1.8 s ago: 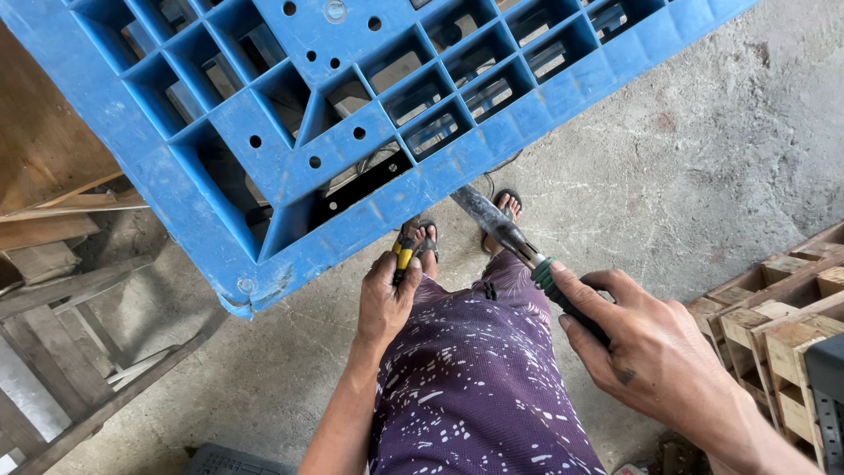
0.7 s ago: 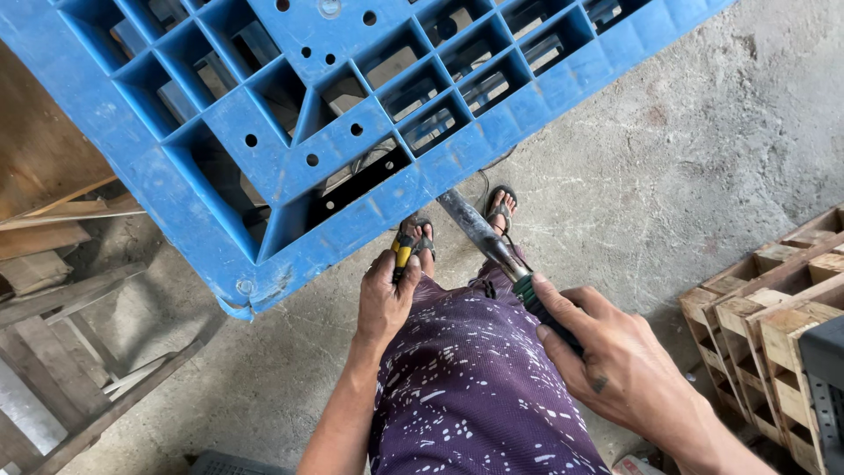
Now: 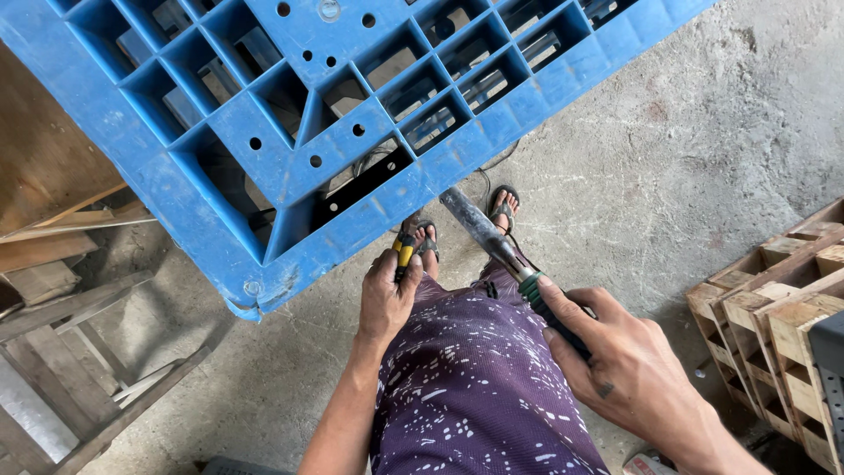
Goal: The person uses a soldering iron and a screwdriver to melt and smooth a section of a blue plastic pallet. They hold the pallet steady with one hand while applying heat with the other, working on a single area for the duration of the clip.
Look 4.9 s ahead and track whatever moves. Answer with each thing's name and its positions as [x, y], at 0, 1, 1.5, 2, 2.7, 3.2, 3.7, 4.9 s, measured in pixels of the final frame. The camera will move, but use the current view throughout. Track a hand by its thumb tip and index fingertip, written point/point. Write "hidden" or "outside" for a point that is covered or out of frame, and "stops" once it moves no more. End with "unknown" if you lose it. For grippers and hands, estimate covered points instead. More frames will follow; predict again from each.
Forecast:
soldering iron with green and black handle: [522, 273] [520, 264] [526, 263] [534, 259] [532, 252] [542, 259] [518, 276] [522, 279]
right hand: [548, 339]/[536, 276] [542, 326]/[535, 265] [547, 323]/[539, 262] [559, 317]/[547, 259] [555, 309]/[543, 253] [565, 319]/[557, 259] [535, 336]/[529, 278] [539, 340]/[538, 287]

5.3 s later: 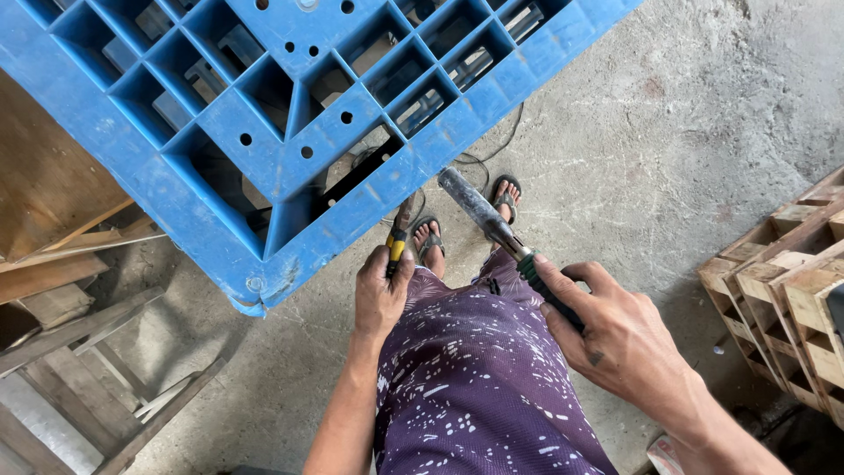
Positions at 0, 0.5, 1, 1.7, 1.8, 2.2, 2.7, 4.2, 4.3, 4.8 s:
soldering iron with green and black handle: [521, 256] [528, 259] [528, 250] [533, 247] [535, 243] [532, 240] [531, 237] [533, 233] [528, 239] [528, 240]
right hand: [540, 314]/[534, 260] [551, 318]/[546, 257] [551, 308]/[541, 251] [558, 302]/[547, 248] [561, 298]/[546, 242] [557, 298]/[544, 242] [555, 292]/[540, 239] [554, 296]/[543, 237] [550, 297]/[537, 239] [550, 299]/[537, 242]

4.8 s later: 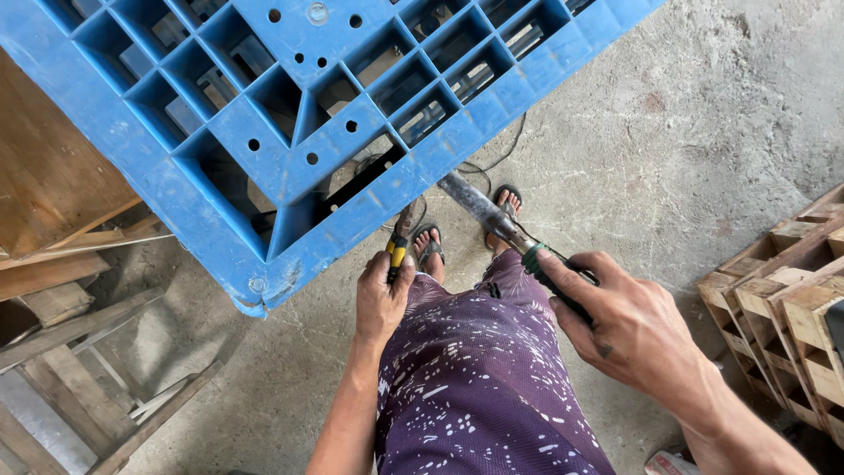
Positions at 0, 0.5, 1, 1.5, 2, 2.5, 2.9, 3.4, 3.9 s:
soldering iron with green and black handle: [526, 248] [537, 246] [524, 255] [525, 256] [522, 264] [530, 254] [537, 249] [548, 233] [538, 231]
right hand: [547, 306]/[535, 249] [558, 305]/[547, 251] [553, 316]/[537, 260] [546, 312]/[536, 259] [542, 321]/[531, 265] [552, 308]/[543, 256] [569, 295]/[550, 243] [581, 282]/[563, 227] [577, 276]/[553, 227]

